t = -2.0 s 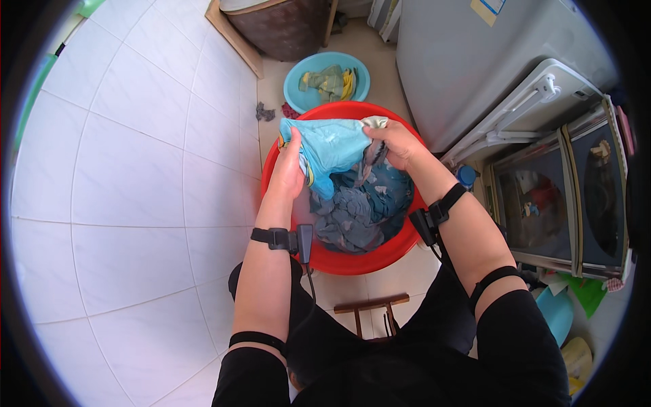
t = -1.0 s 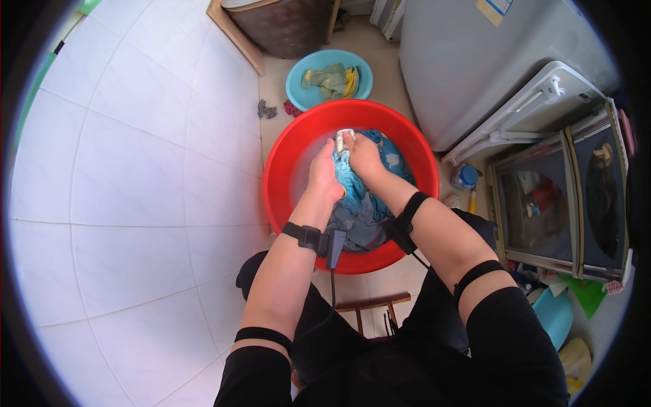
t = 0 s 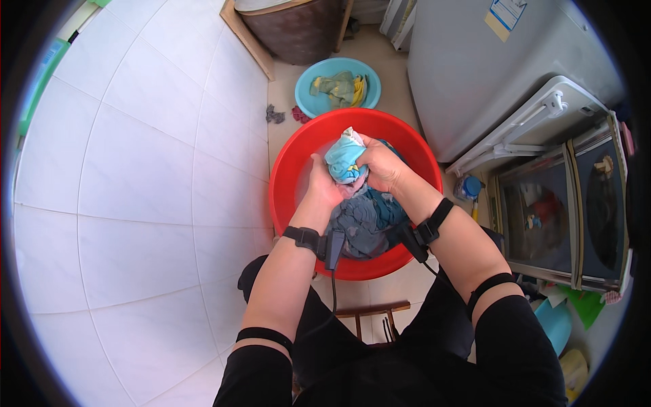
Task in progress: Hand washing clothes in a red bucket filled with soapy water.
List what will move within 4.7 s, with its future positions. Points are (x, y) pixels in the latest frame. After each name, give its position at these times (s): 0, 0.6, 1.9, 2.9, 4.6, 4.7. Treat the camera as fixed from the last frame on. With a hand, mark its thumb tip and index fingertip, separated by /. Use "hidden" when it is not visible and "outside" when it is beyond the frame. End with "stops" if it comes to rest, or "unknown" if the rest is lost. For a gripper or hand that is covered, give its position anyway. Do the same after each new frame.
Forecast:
light blue and white printed garment: (346, 157) (329, 161) (340, 152) (322, 164) (353, 161) (352, 161)
left hand: (319, 149)/(347, 145) (310, 146)/(333, 141) (299, 143)/(326, 131) (298, 145)/(324, 143) (323, 150)/(329, 153) (320, 146)/(330, 148)
right hand: (354, 159)/(340, 135) (324, 163)/(335, 155) (360, 128)/(352, 131) (314, 169)/(319, 157) (348, 137)/(343, 134) (345, 137)/(339, 135)

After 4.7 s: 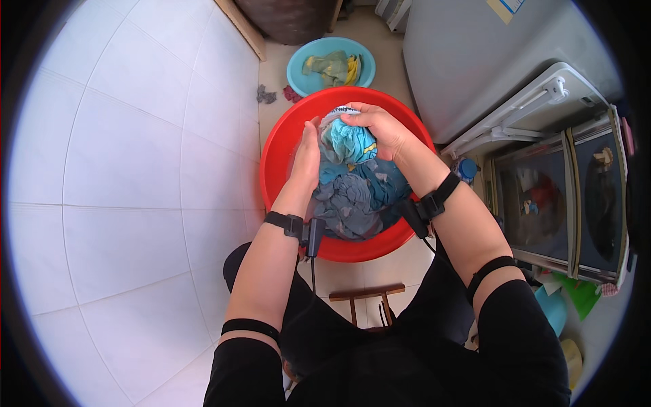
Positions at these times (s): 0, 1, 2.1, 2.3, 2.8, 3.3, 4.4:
light blue and white printed garment: (347, 137) (342, 150) (353, 145) (341, 137) (328, 145) (349, 141) (347, 123)
left hand: (313, 121)/(323, 125) (322, 124)/(337, 126) (340, 124)/(350, 125) (327, 128)/(337, 128) (323, 128)/(331, 129) (335, 125)/(345, 125) (330, 115)/(336, 113)
right hand: (340, 111)/(334, 110) (332, 119)/(342, 125) (340, 123)/(347, 126) (330, 128)/(340, 129) (318, 137)/(327, 134) (336, 129)/(343, 127) (377, 95)/(377, 84)

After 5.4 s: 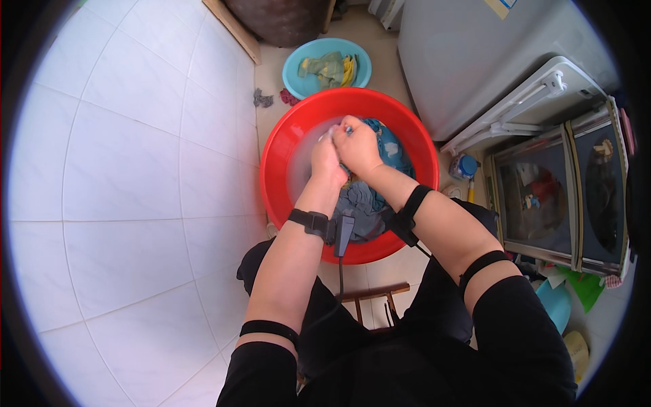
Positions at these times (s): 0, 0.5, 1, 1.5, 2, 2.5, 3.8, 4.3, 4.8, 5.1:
light blue and white printed garment: (345, 151) (352, 159) (348, 148) (354, 161) (351, 165) (333, 145) (354, 139) (340, 137) (361, 130) (330, 151)
left hand: (327, 124)/(340, 123) (342, 130)/(353, 130) (330, 120)/(345, 124) (341, 124)/(351, 126) (338, 129)/(349, 131) (314, 128)/(327, 131) (320, 118)/(342, 128) (290, 109)/(307, 111) (336, 152)/(328, 149) (280, 112)/(295, 113)
right hand: (333, 125)/(340, 133) (349, 125)/(354, 126) (352, 109)/(353, 117) (347, 121)/(351, 126) (344, 125)/(349, 130) (322, 134)/(333, 140) (369, 79)/(365, 88) (357, 98)/(355, 96) (388, 65)/(385, 62) (356, 140)/(350, 113)

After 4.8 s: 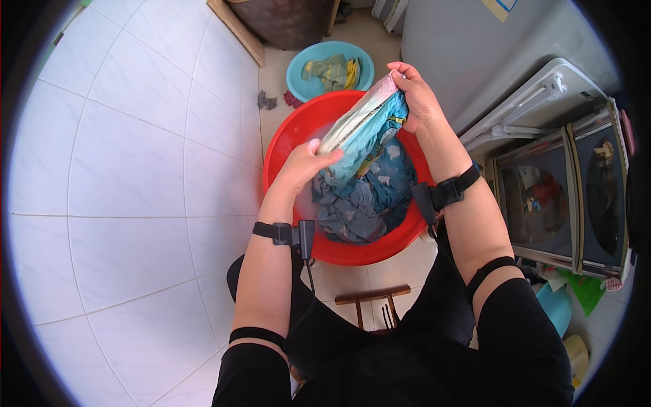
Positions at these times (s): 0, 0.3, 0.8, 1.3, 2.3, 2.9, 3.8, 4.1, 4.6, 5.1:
light blue and white printed garment: (364, 130) (334, 151) (352, 141) (319, 151) (349, 160) (366, 136) (352, 141) (355, 131) (345, 164) (355, 163)
left hand: (340, 152)/(332, 149) (286, 111)/(301, 113) (335, 160)/(327, 145) (301, 126)/(316, 130) (333, 121)/(340, 128) (374, 178)/(369, 145) (348, 160)/(344, 146) (328, 130)/(323, 117) (325, 121)/(329, 120) (334, 124)/(345, 126)
right hand: (391, 68)/(388, 65) (360, 140)/(354, 114) (359, 86)/(360, 93) (301, 150)/(310, 146) (345, 118)/(350, 126) (379, 74)/(371, 88) (358, 129)/(351, 111) (384, 102)/(377, 79) (330, 127)/(337, 132) (342, 121)/(345, 128)

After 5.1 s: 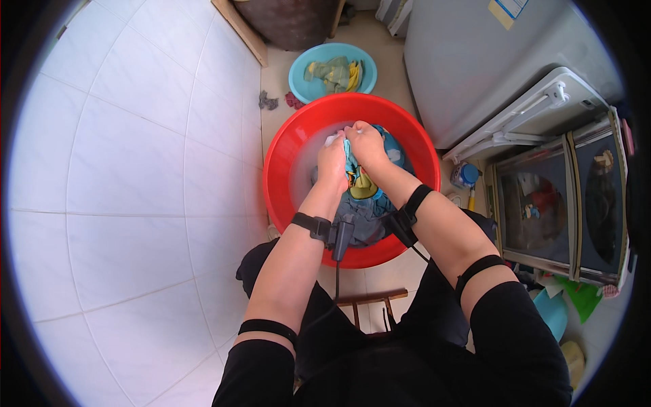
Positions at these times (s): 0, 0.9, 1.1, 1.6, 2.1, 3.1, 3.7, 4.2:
light blue and white printed garment: (354, 168) (352, 164) (325, 162) (321, 163) (341, 180) (357, 153) (350, 154) (334, 167)
left hand: (334, 128)/(343, 130) (329, 120)/(338, 122) (288, 117)/(300, 122) (301, 134)/(312, 135) (318, 131)/(329, 132) (323, 122)/(326, 136) (346, 147)/(335, 141) (294, 123)/(311, 131)
right hand: (341, 126)/(344, 133) (349, 117)/(349, 128) (331, 152)/(333, 151) (309, 151)/(308, 152) (322, 137)/(330, 144) (367, 95)/(362, 102) (347, 112)/(346, 107) (321, 138)/(327, 134)

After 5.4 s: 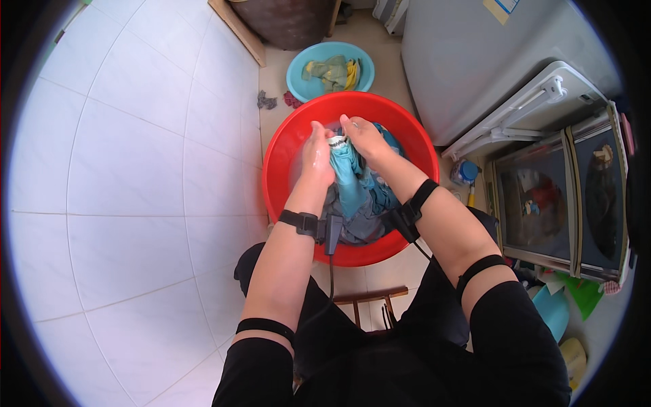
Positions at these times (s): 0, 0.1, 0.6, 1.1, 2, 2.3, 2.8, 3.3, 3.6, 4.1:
light blue and white printed garment: (347, 169) (347, 169) (352, 146) (322, 156) (354, 177) (338, 159) (330, 158) (345, 144) (332, 144) (310, 147)
left hand: (310, 120)/(328, 133) (298, 119)/(321, 132) (352, 143)/(338, 135) (299, 125)/(315, 131) (334, 126)/(344, 127) (291, 108)/(303, 123) (302, 119)/(315, 130) (321, 141)/(315, 140) (311, 121)/(313, 119) (286, 127)/(305, 125)
right hand: (342, 116)/(340, 126) (332, 127)/(336, 132) (362, 110)/(361, 107) (310, 154)/(319, 151) (340, 128)/(342, 135) (341, 134)/(334, 142) (332, 137)/(328, 131) (355, 113)/(348, 109) (349, 148)/(341, 135) (299, 147)/(303, 149)

